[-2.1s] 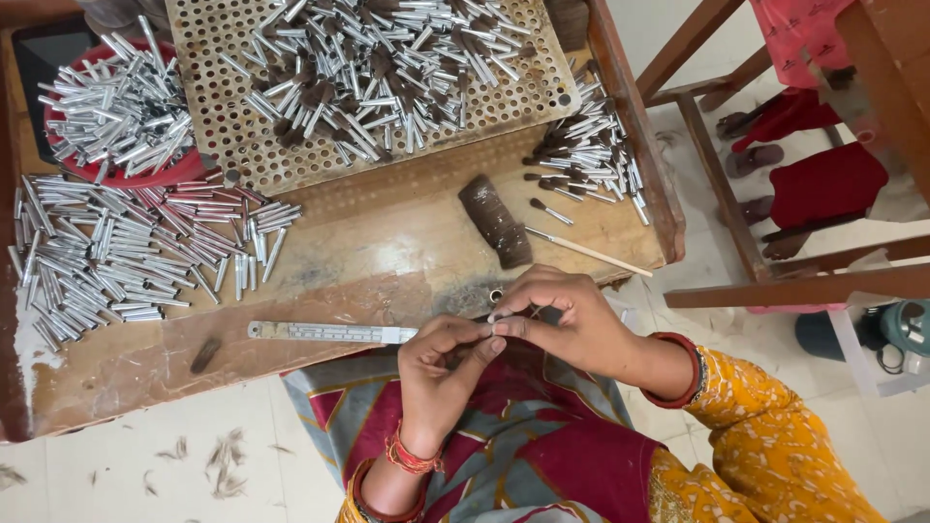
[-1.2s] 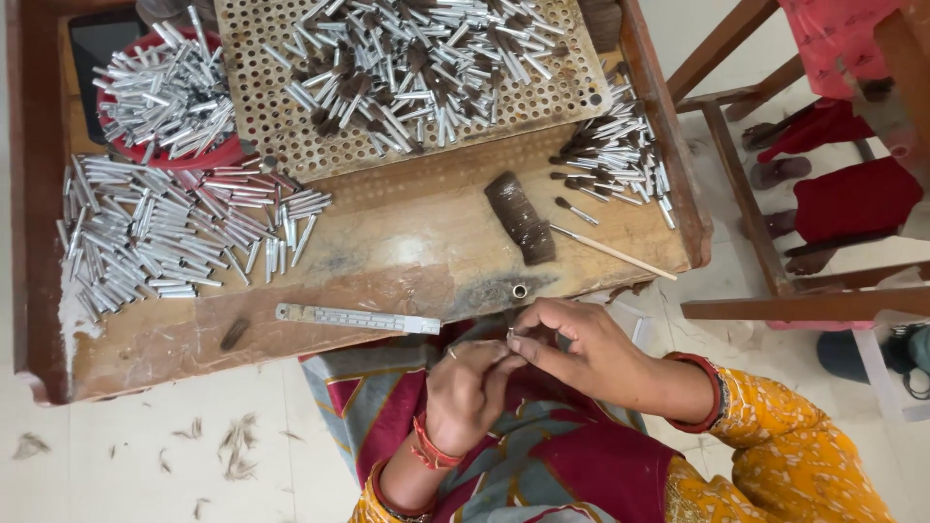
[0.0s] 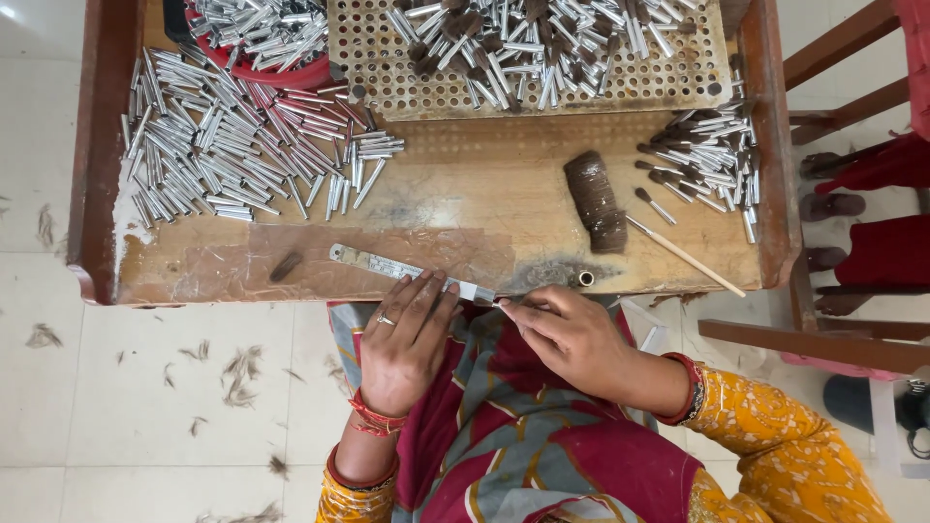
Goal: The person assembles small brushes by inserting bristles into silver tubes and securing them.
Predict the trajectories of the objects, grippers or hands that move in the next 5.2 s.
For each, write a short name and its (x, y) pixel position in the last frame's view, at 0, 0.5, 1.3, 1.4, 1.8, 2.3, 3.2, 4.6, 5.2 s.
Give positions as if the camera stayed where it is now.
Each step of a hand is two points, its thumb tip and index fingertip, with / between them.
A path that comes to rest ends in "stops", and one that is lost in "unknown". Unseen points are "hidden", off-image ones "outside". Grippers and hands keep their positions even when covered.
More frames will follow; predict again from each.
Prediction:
tuft of brown bristles: hidden hidden hidden hidden hidden (601, 282) (590, 332) (584, 293) (584, 297)
left hand: (452, 311)/(452, 284) (542, 234)/(534, 195) (605, 254)/(621, 170) (605, 261)/(623, 172) (593, 262)/(615, 177) (603, 242)/(610, 163) (576, 341)/(576, 326) (574, 299)/(582, 278) (564, 308)/(562, 268)
right hand: (524, 328)/(504, 305) (683, 215)/(684, 193) (623, 289)/(627, 272) (616, 289)/(627, 274) (621, 292)/(616, 274) (610, 299)/(614, 287) (620, 357)/(613, 330) (601, 295)/(596, 285) (594, 322)/(593, 282)

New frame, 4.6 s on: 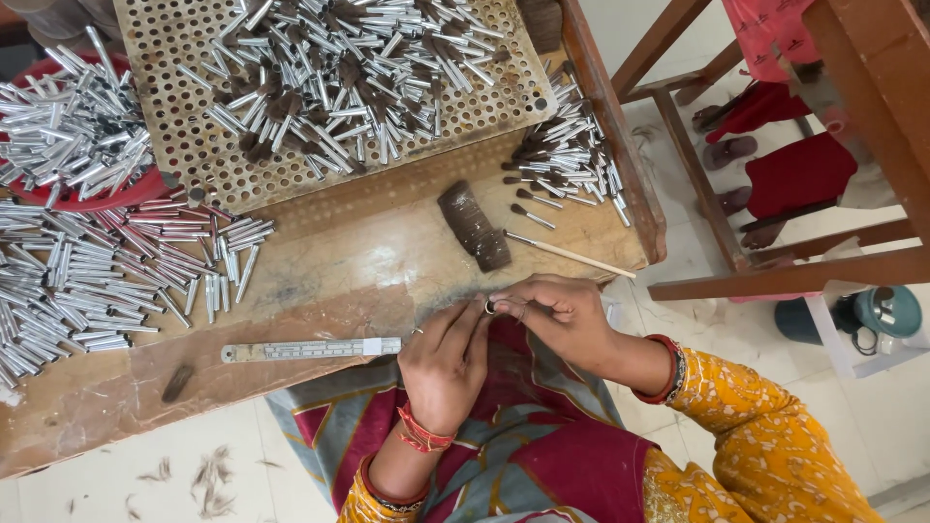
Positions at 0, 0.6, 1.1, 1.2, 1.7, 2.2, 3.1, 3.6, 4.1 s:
left hand: (481, 318)/(478, 298) (474, 330)/(456, 294) (479, 338)/(450, 293) (472, 341)/(447, 289) (220, 295)/(216, 298) (213, 282)/(214, 282) (263, 283)/(236, 270) (489, 330)/(465, 303) (487, 315)/(466, 297)
right hand: (509, 305)/(502, 297) (502, 337)/(483, 302) (497, 345)/(480, 296) (497, 334)/(486, 310) (492, 316)/(483, 297) (487, 317)/(475, 297) (487, 317)/(477, 295) (492, 313)/(480, 292) (499, 314)/(483, 290)

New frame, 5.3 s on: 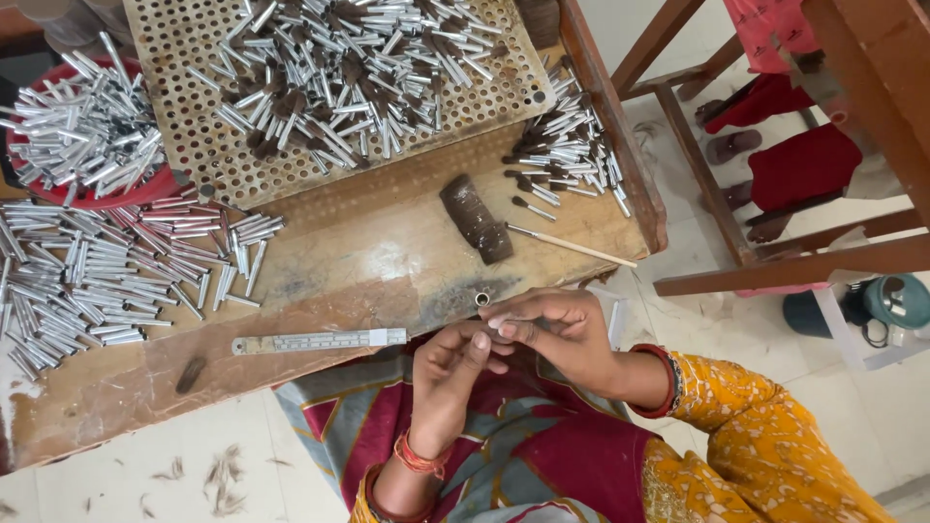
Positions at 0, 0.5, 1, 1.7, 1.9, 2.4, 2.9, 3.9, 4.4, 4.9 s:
silver tube: (243, 301) (243, 301) (243, 301) (243, 301) (243, 301) (361, 326) (485, 354) (478, 348) (481, 351) (485, 353)
tuft of brown bristles: (491, 333) (499, 345) (499, 341) (481, 363) (491, 352) (491, 343) (496, 359) (490, 351) (493, 353) (508, 356)
left hand: (483, 339)/(494, 327) (491, 350)/(502, 344) (477, 348)/(480, 347) (480, 364)/(483, 363) (405, 342)/(403, 338) (275, 320)/(262, 310) (468, 344)/(470, 345) (461, 342)/(459, 337) (466, 346)/(464, 343) (467, 349)/(464, 341)
right hand: (509, 328)/(498, 322) (515, 343)/(504, 336) (525, 350)/(514, 333) (513, 365)/(489, 358) (509, 349)/(491, 341) (508, 343)/(490, 333) (516, 357)/(506, 347) (499, 356)/(487, 342) (501, 362)/(484, 338) (504, 367)/(487, 305)

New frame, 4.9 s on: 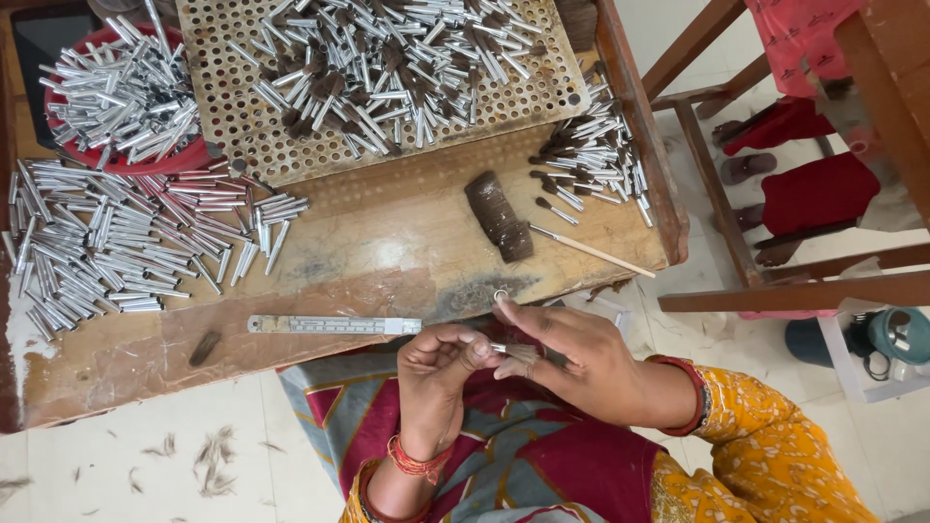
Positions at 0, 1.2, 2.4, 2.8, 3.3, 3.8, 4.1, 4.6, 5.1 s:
thin wooden stick with metal tip: (591, 250) (591, 250) (545, 321) (536, 321) (590, 252) (603, 235) stops
silver tube: (496, 349) (493, 339) (452, 305) (467, 308) (468, 303) (493, 319) (497, 325) (492, 333) (473, 340)
tuft of brown bristles: (520, 353) (509, 341) (478, 312) hidden hidden hidden hidden hidden (458, 337)
left hand: (478, 343)/(475, 336) (474, 337)/(473, 332) (450, 309)/(448, 294) (464, 317)/(459, 306) (471, 320)/(466, 307) (500, 336)/(492, 328) (503, 341)/(499, 329) (504, 349)/(492, 331) (450, 382)/(449, 363)
right hand: (516, 363)/(504, 301) (511, 375)/(513, 327) (545, 328)/(518, 310) (543, 331)/(511, 314) (580, 252)/(571, 235) (511, 324)/(507, 310) (507, 322)/(513, 319) (510, 334)/(508, 318) (487, 351)/(480, 334)

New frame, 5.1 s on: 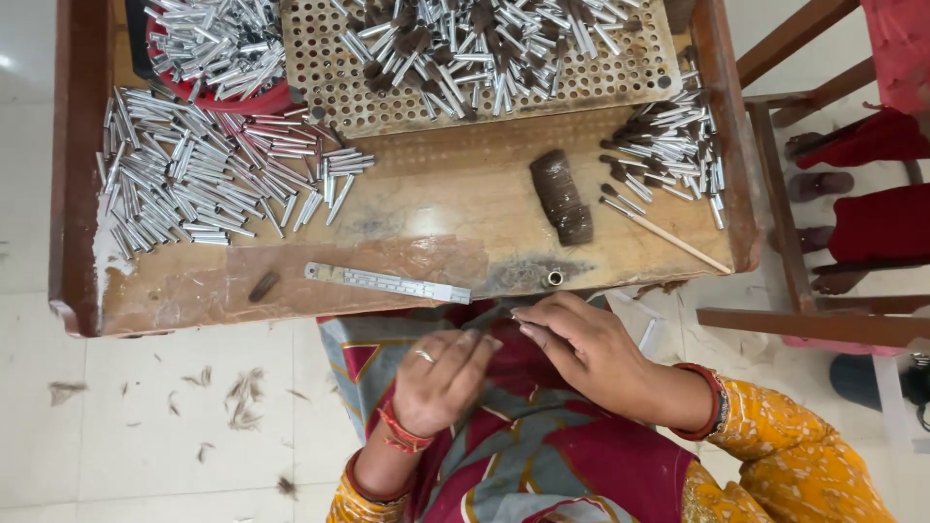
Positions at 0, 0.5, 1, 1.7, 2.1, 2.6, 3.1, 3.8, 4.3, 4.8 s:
silver tube: (516, 321) (479, 309) (479, 307) hidden hidden hidden hidden hidden hidden hidden
tuft of brown bristles: (503, 315) (463, 308) (463, 305) hidden hidden hidden hidden hidden hidden hidden
tuft of brown bristles: hidden hidden hidden hidden hidden hidden (581, 269) (578, 286) (568, 319) (555, 329)
left hand: (488, 359)/(491, 339) (433, 323)/(427, 294) (433, 324)/(431, 293) (544, 212)/(537, 159) (562, 232)/(569, 187) (574, 258)/(578, 162) (572, 260)/(571, 171) (508, 277)/(496, 245) (556, 325)/(557, 320) (552, 335)/(557, 333)
right hand: (530, 333)/(525, 315) (499, 327)/(489, 310) (499, 330)/(481, 310) (646, 233)/(633, 208) (615, 272)/(590, 250) (591, 284)/(592, 270) (593, 293)/(592, 282) (601, 315)/(587, 281) (592, 340)/(585, 315) (577, 339)/(573, 324)

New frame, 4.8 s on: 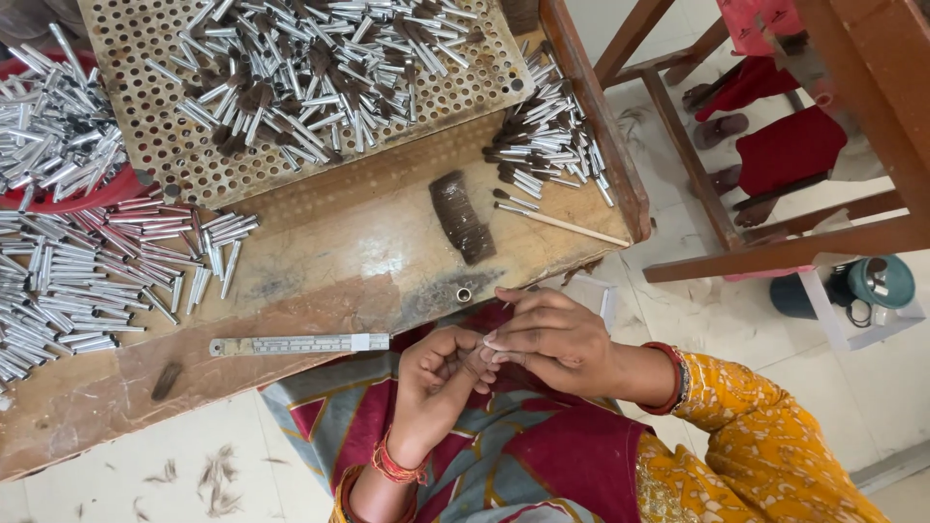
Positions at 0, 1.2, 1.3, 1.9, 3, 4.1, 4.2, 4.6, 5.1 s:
small brass shaping cup: (464, 295) (480, 306) (476, 310) (475, 307) (482, 289) stops
tuft of brown bristles: (484, 349) (476, 310) (474, 312) (473, 309) (482, 288) (480, 299) stops
left hand: (485, 353)/(490, 350) (471, 319)/(460, 287) (471, 324)/(452, 281) (469, 324)/(438, 273) (181, 284)/(174, 286) (470, 318)/(448, 300) (482, 315)/(458, 293) (487, 308)/(459, 286) (475, 308)/(464, 293)
right hand: (505, 355)/(495, 342) (496, 323)/(479, 283) (494, 330)/(475, 292) (485, 324)/(472, 296) (488, 302)/(479, 281) (492, 309)/(481, 289) (496, 307)/(482, 284) (497, 308)/(482, 285) (489, 316)/(473, 279)

